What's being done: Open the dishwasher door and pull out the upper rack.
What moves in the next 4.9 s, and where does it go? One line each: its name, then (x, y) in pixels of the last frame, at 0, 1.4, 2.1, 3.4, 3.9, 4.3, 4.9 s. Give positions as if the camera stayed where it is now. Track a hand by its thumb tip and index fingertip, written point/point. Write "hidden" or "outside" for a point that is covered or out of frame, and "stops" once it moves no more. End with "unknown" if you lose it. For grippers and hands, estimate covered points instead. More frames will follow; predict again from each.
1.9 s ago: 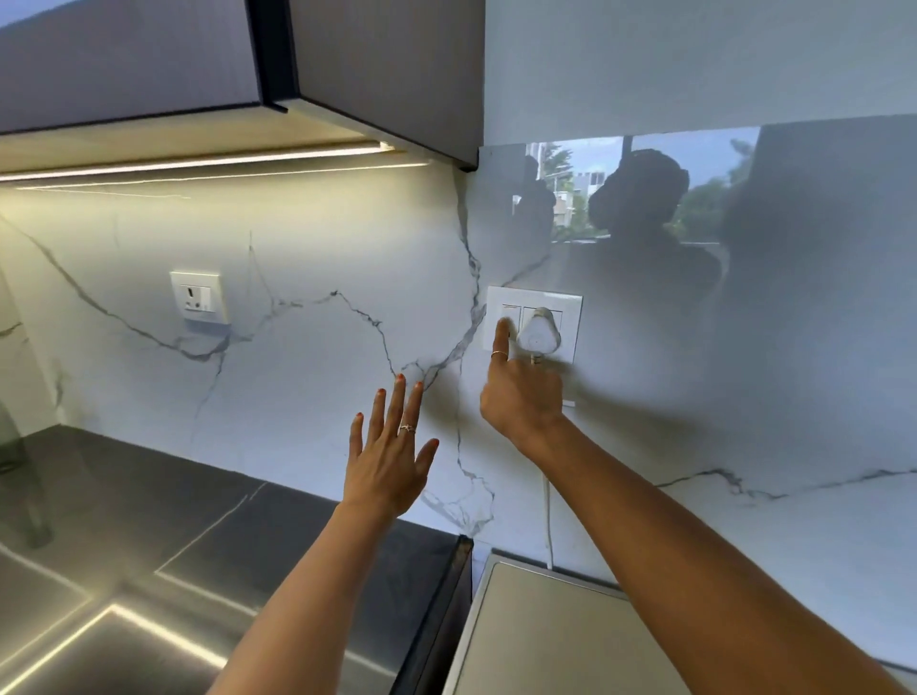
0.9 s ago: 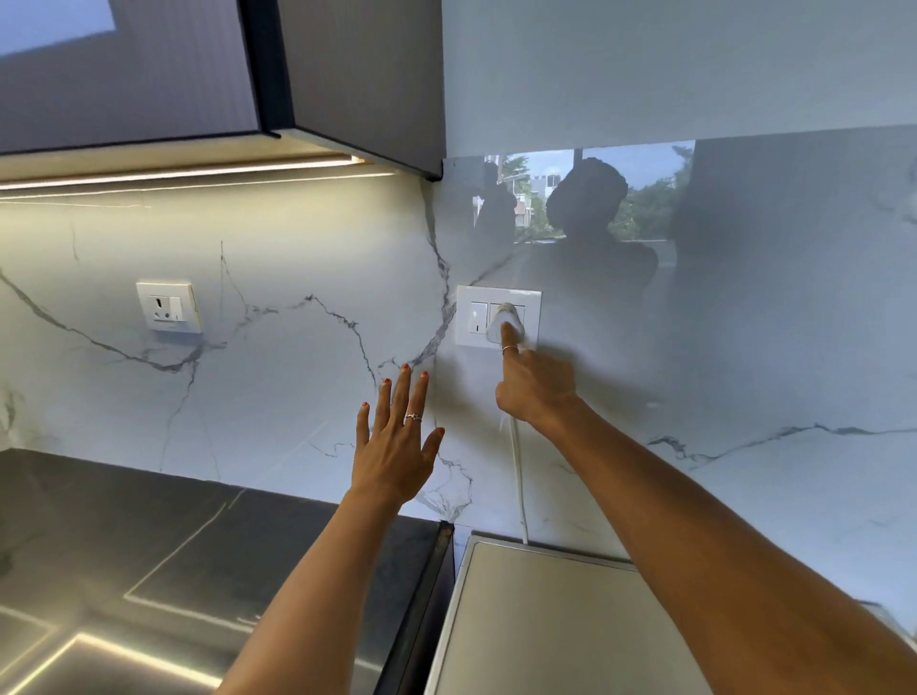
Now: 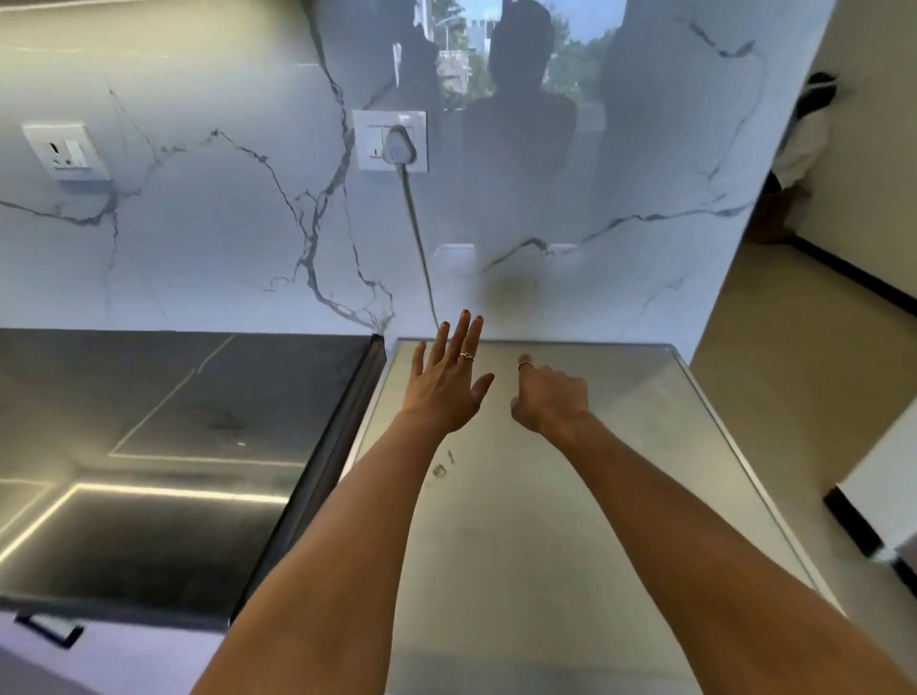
left hand: (491, 371)/(475, 314) outside/(475, 661) outside/(467, 682) outside outside outside outside
right hand: (521, 386)/(525, 342) outside outside outside outside outside outside

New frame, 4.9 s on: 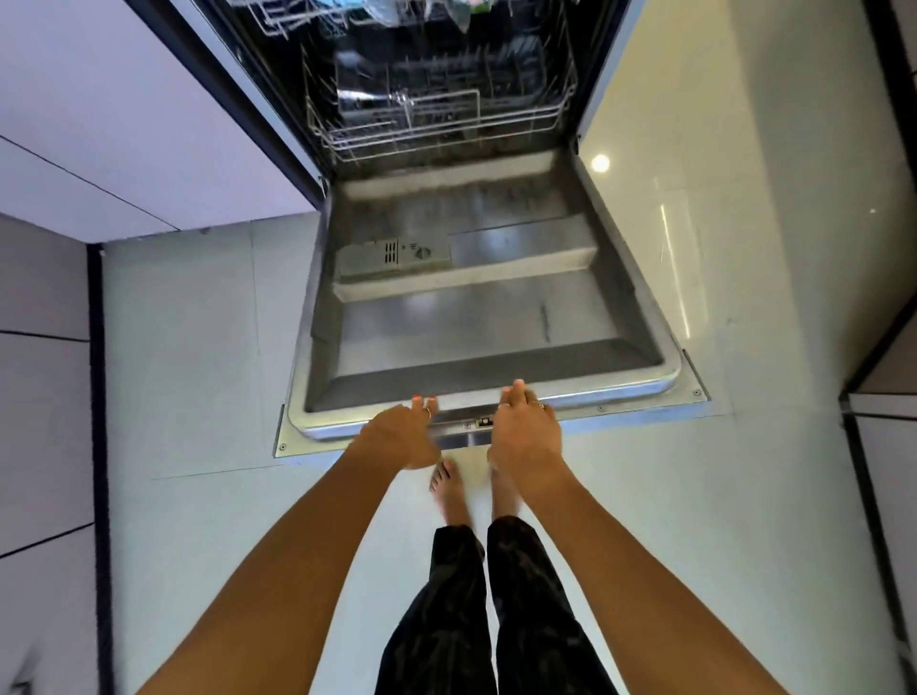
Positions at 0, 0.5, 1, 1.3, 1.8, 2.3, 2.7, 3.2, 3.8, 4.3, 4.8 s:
stainless steel dishwasher door: (473, 294) (472, 308) (468, 310) (469, 308) (469, 308) (453, 317) stops
left hand: (434, 446)/(425, 401) (448, 474)/(452, 429) (455, 476)/(452, 436) (455, 472)/(452, 436) (465, 471)/(461, 439) (459, 399)/(449, 351) (431, 305)/(416, 240) (149, 220)/(142, 156) outside outside (216, 60)/(257, 16)
right hand: (501, 430)/(509, 381) (499, 457)/(505, 423) (501, 460)/(502, 425) (499, 460)/(501, 425) (499, 454)/(500, 431) (498, 402)/(502, 372) (496, 321)/(497, 285) (371, 257)/(384, 233) (171, 192)/(216, 177) (244, 86)/(287, 94) (340, 98)/(373, 88)

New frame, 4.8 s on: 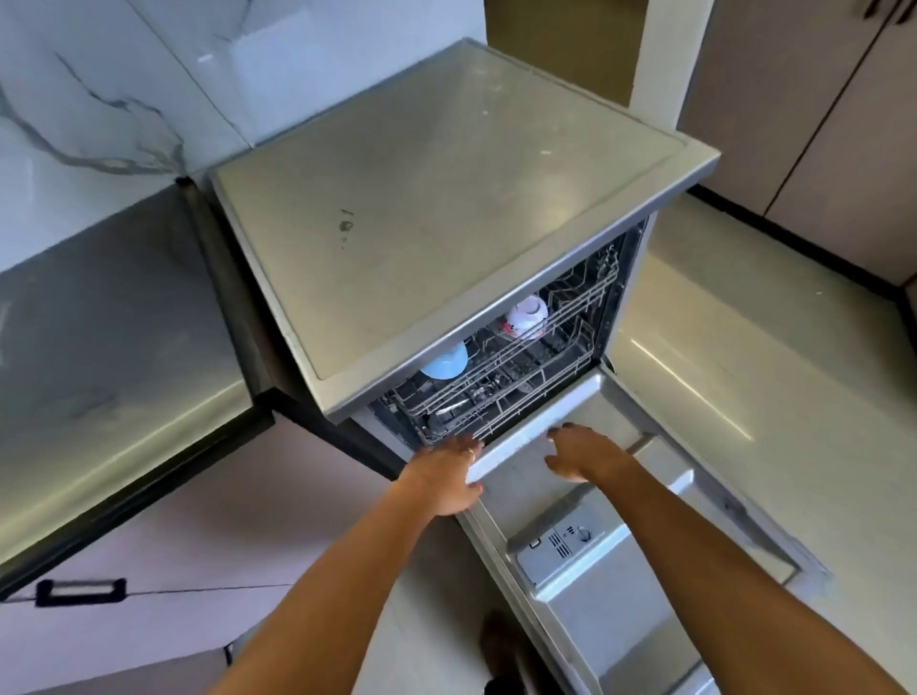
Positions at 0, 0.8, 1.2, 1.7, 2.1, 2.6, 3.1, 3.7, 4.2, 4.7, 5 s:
wire upper dishwasher rack: (502, 337) (493, 351) (500, 352) (530, 378) (536, 380) (541, 380) (540, 389) (549, 395) stops
left hand: (481, 479)/(478, 434) (471, 406)/(454, 374) (488, 412)/(472, 393) (526, 483)/(532, 475) (528, 502)/(538, 487) (537, 511)/(544, 492) (539, 511)/(536, 501) (570, 536)/(564, 536) (584, 551)/(576, 550) (587, 557)/(571, 535) (552, 549)/(541, 531)
right hand: (549, 455)/(550, 433) (506, 373)/(502, 341) (530, 397)/(519, 358) (594, 449)/(588, 441) (583, 457)/(585, 440) (604, 453)/(605, 433) (610, 458)/(615, 451) (636, 482)/(653, 483) (647, 483)/(658, 480) (653, 486)/(656, 473) (661, 499)/(660, 475)

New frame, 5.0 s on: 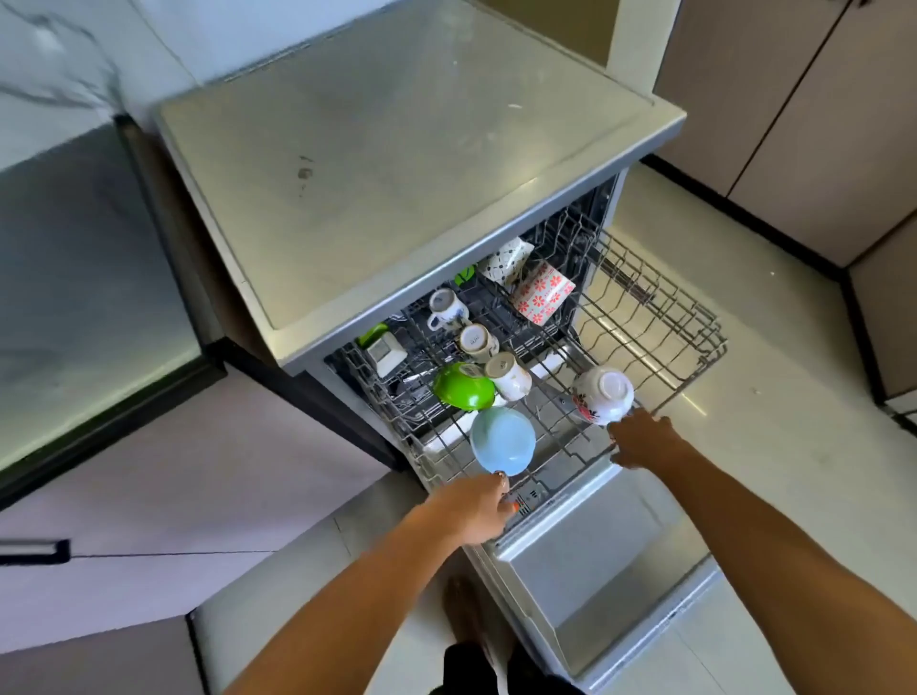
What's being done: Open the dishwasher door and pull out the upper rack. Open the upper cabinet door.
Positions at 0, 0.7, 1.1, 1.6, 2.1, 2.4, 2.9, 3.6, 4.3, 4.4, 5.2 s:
left hand: (511, 499)/(501, 484) (366, 461)/(371, 412) outside outside unknown
right hand: (617, 454)/(617, 432) (432, 457)/(442, 435) (105, 477)/(159, 440) outside unknown

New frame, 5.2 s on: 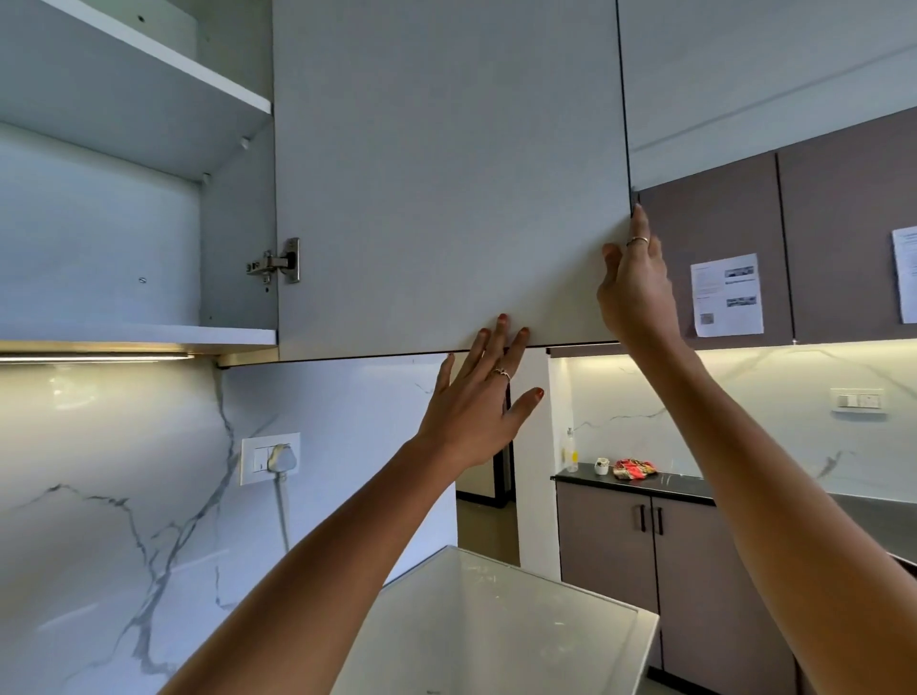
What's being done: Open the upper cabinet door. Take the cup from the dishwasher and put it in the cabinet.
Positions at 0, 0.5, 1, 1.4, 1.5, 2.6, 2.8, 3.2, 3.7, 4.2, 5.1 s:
grey cabinet door with paper drawing: (451, 172) (453, 293) hidden hidden hidden hidden hidden hidden hidden hidden hidden
left hand: (536, 388)/(524, 324) (537, 401)/(514, 343) outside/(604, 637) outside outside outside outside outside outside outside outside
right hand: (615, 241)/(641, 201) (632, 287)/(621, 297) (690, 649)/(692, 666) outside outside outside outside outside outside outside outside

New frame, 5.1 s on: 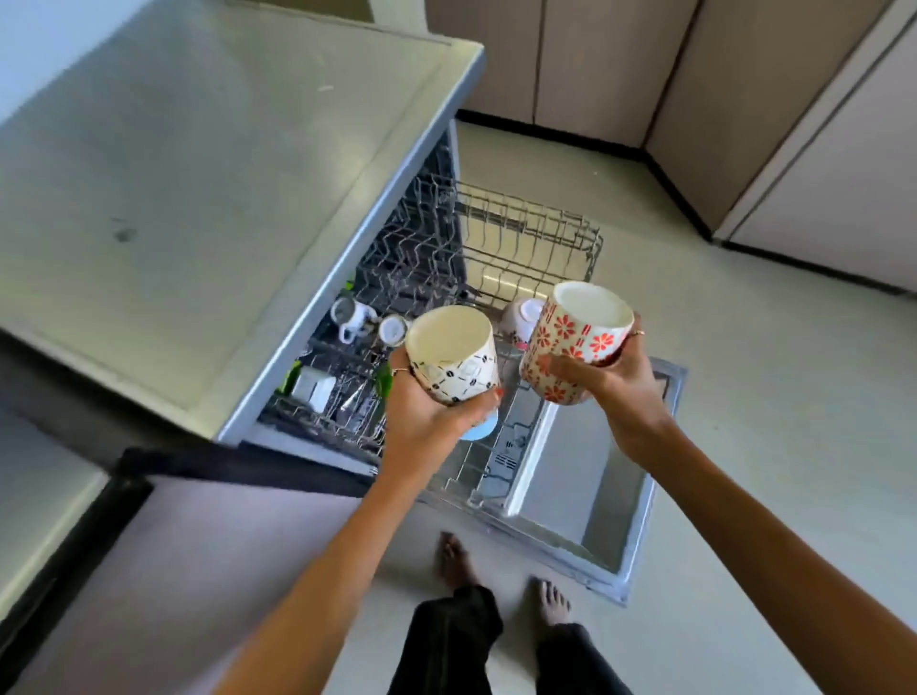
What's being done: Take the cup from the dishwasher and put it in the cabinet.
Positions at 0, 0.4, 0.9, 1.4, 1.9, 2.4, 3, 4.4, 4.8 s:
white mug with red flowers: (576, 342) (453, 364) hidden hidden hidden hidden hidden hidden hidden
white mug with black diamond pattern: (453, 357) (216, 472) hidden hidden hidden hidden hidden hidden hidden
left hand: (496, 399)/(436, 341) (329, 485)/(142, 427) unknown
right hand: (550, 376)/(586, 314) (433, 451)/(430, 316) unknown

